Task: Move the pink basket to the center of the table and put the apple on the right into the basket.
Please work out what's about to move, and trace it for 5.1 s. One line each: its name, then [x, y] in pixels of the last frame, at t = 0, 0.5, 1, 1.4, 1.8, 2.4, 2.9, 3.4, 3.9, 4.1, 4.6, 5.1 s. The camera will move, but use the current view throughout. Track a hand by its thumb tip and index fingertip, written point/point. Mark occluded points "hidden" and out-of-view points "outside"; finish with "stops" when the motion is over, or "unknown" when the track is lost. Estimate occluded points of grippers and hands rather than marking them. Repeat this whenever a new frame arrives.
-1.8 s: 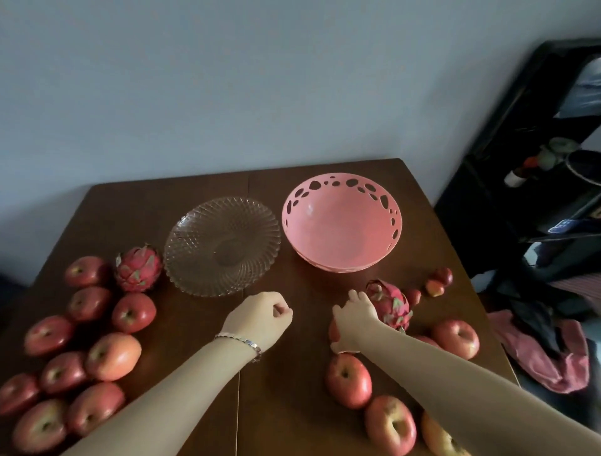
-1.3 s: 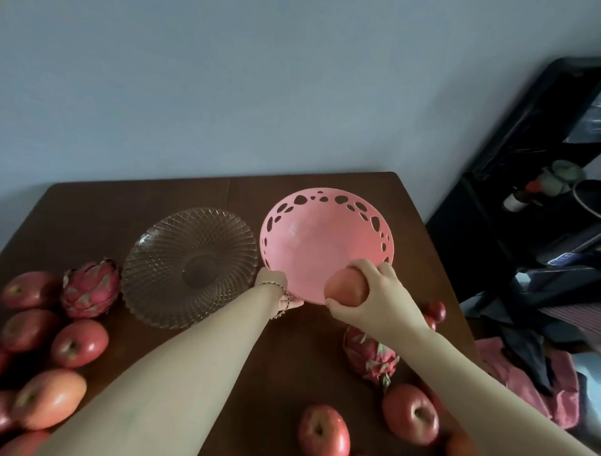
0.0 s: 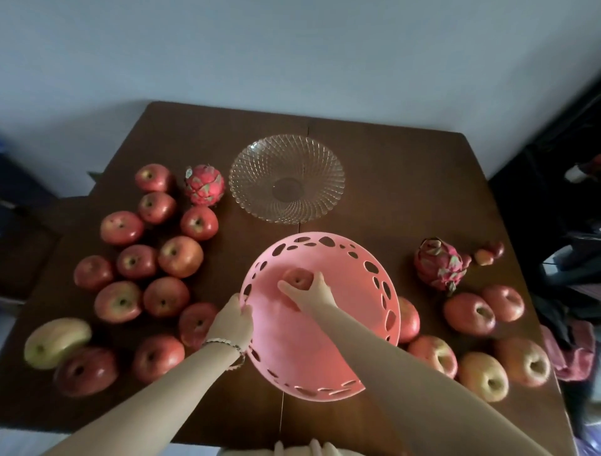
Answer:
red apple: [297, 282] [320, 287] [311, 287] [311, 287] [310, 285] [307, 289] stops
red apple: [406, 320] [406, 320] [403, 286] [400, 252] [337, 282] [345, 290] stops
red-yellow apple: [433, 357] [433, 357] [433, 357] [433, 357] [433, 357] [433, 357] [412, 314] [322, 336] [311, 333] [307, 331] [305, 328] [302, 328]
red apple: [469, 314] [469, 314] [469, 314] [469, 314] [469, 314] [469, 314] [469, 314] [460, 308] [451, 301] [379, 308] [338, 329] [336, 331]
left hand: [247, 305]/[249, 300] [305, 308]/[310, 268] [311, 298]/[310, 267] [313, 299]/[309, 267] [309, 300]/[304, 266] [320, 296]/[337, 270] [392, 358]/[409, 292] [338, 360]/[325, 306] [327, 356]/[309, 307] [321, 352]/[301, 307] [323, 342]/[293, 309] [315, 340]/[295, 308]
right hand: [280, 282]/[307, 277] [306, 291]/[313, 279] [377, 336]/[381, 291] [377, 272]/[400, 231] [323, 294]/[342, 265] [416, 339]/[416, 299] [387, 317]/[403, 290] [452, 318]/[450, 276] [437, 319]/[457, 280] [370, 340]/[373, 283] [327, 356]/[339, 309] [330, 350]/[341, 316]

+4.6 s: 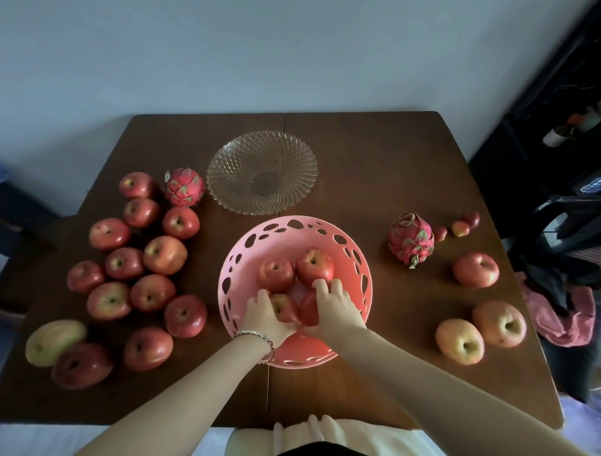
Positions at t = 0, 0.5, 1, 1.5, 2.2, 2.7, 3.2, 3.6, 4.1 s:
yellow apple: [459, 341] [459, 341] [410, 317] [353, 289] [300, 340] stops
large pale red-yellow apple: [499, 323] [499, 323] [499, 323] [499, 323] [499, 323] [499, 323] [446, 303] [393, 283] [333, 313]
left hand: [299, 320]/[271, 293] [292, 320]/[272, 292] [315, 315]/[329, 291] [281, 301]/[297, 280] [301, 359]/[315, 316] [299, 329]/[313, 312] [325, 335]/[312, 313] [319, 339]/[309, 317] [319, 339]/[305, 325]
right hand: [303, 333]/[315, 289] [305, 327]/[316, 295] [442, 345]/[427, 313] [325, 305]/[336, 272] [323, 338]/[315, 320] [335, 333]/[326, 321] [481, 333]/[479, 301] [375, 307]/[388, 254] [324, 342]/[316, 283]

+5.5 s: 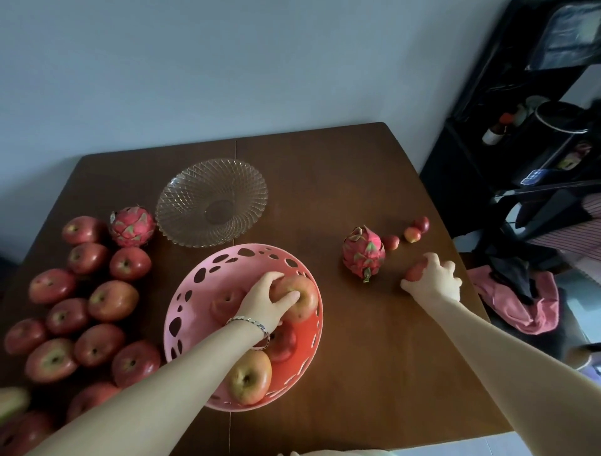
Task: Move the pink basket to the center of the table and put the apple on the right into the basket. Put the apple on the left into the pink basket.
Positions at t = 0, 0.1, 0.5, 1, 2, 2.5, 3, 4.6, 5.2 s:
red apple: [421, 272] [407, 271] [286, 347] [281, 353] [276, 357] [288, 350] stops
red apple: [136, 364] [136, 364] [136, 364] [136, 364] [136, 364] [136, 364] [98, 351] [190, 303] [193, 305]
red apple: [92, 401] [92, 401] [92, 401] [92, 401] [92, 401] [96, 410] [109, 398] [200, 356] [203, 352]
left hand: [297, 291]/[286, 273] [296, 291]/[287, 276] [295, 289]/[286, 278] [265, 383]/[268, 342] [265, 387]/[250, 341] [103, 379]/[92, 357] [114, 411]/[113, 365] [204, 352]/[190, 322] [212, 367]/[193, 324]
right hand: [403, 281]/[426, 254] [389, 283]/[416, 250] [287, 377]/[279, 317] [281, 383]/[274, 324] [268, 394]/[281, 349] [111, 362]/[119, 324] [92, 380]/[101, 316] [179, 302]/[198, 286] [183, 300]/[202, 292]

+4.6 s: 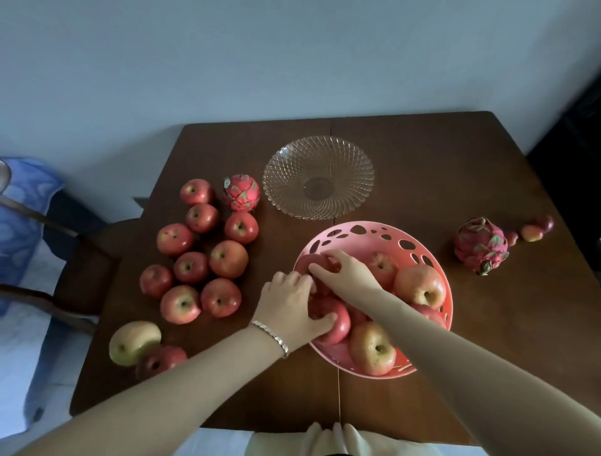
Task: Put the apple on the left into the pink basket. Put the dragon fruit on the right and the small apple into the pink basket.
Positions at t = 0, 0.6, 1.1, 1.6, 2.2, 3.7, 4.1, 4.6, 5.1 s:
red apple: [221, 297] [221, 297] [224, 296] [228, 296] [296, 247] [352, 244] [352, 243] [350, 231] [346, 239]
orange-red apple: [228, 259] [228, 259] [228, 259] [238, 247] [347, 241] [393, 241] [383, 241] [392, 241] [392, 241]
pink dragon fruit: [481, 245] [481, 245] [481, 245] [481, 245] [481, 245] [481, 245] [481, 245] [478, 244] [473, 217]
left hand: [338, 317]/[316, 287] [343, 332]/[319, 290] [237, 301]/[223, 266] [238, 303]/[226, 265] [312, 263]/[290, 221] [357, 258]/[362, 219] [355, 262]/[364, 222] [377, 258]/[400, 228] [338, 272]/[343, 229]
right hand: [310, 267]/[319, 255] [310, 265]/[320, 261] [242, 254]/[212, 227] [245, 275]/[234, 230] [340, 266]/[342, 214] [380, 260]/[394, 212] [372, 257]/[386, 212] [467, 230]/[507, 214] [452, 223]/[488, 198]

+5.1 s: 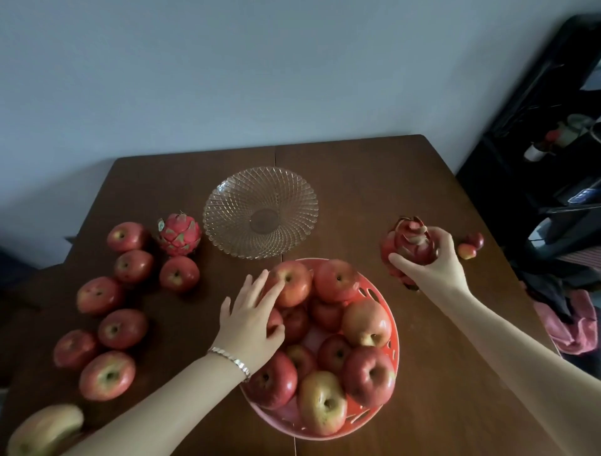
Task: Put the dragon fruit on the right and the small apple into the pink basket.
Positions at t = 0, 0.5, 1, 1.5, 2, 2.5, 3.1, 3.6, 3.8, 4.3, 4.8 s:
pink dragon fruit: [408, 248] [305, 338] [312, 335] [312, 336] [323, 338] stops
small red apple: [446, 260] [446, 260] [446, 260] [446, 260] [447, 261] [448, 261] [401, 256] [306, 294] [315, 286] [387, 154] [387, 154]
small red-yellow apple: [466, 250] [466, 250] [466, 250] [466, 250] [466, 250] [461, 253] [443, 245] [347, 287] [347, 291] [408, 163] [408, 163]
small dark red apple: [475, 241] [475, 241] [475, 241] [475, 241] [475, 241] [473, 246] [469, 255] hidden hidden hidden hidden
left hand: [281, 320]/[283, 273] [275, 331]/[275, 288] [292, 379]/[265, 348] [296, 390]/[272, 341] [421, 262]/[408, 258] [448, 258]/[458, 252] [430, 240]/[420, 250] [320, 304]/[320, 286] [316, 307]/[324, 289] [285, 331]/[293, 309] [283, 353]/[292, 331]
right hand: [389, 258]/[420, 230] [309, 367]/[292, 304] [321, 330]/[317, 302] [319, 329]/[316, 303] [428, 258]/[422, 245] [461, 254]/[451, 239] [450, 221]/[448, 242] [336, 289]/[353, 283] [336, 299]/[348, 285] [356, 326]/[354, 313] [325, 385]/[316, 367]

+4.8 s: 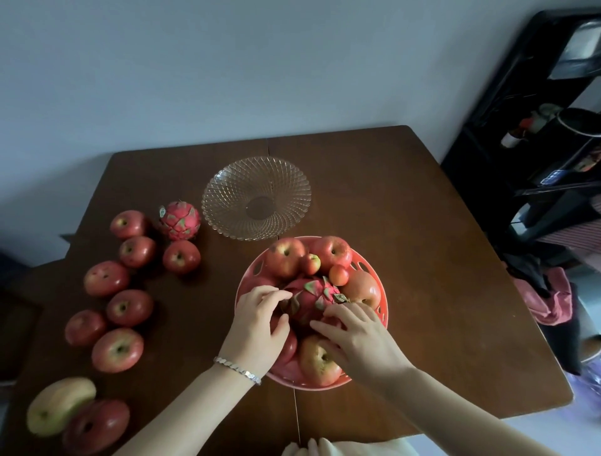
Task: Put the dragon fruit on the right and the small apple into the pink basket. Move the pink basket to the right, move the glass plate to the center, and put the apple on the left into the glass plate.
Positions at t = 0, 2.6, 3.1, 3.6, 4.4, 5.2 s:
clear glass plate: [256, 198] hidden hidden [284, 308] [289, 304] [289, 304]
red apple: [181, 258] [181, 258] [181, 258] [181, 258] [184, 259] [288, 301]
red apple: [130, 307] [130, 307] [130, 307] [130, 307] [140, 306] [214, 286]
right hand: [321, 340]/[313, 327] [350, 201]/[345, 202] [349, 233]/[344, 236] [305, 285]/[300, 287] [166, 275]/[168, 240] [270, 323]/[285, 281]

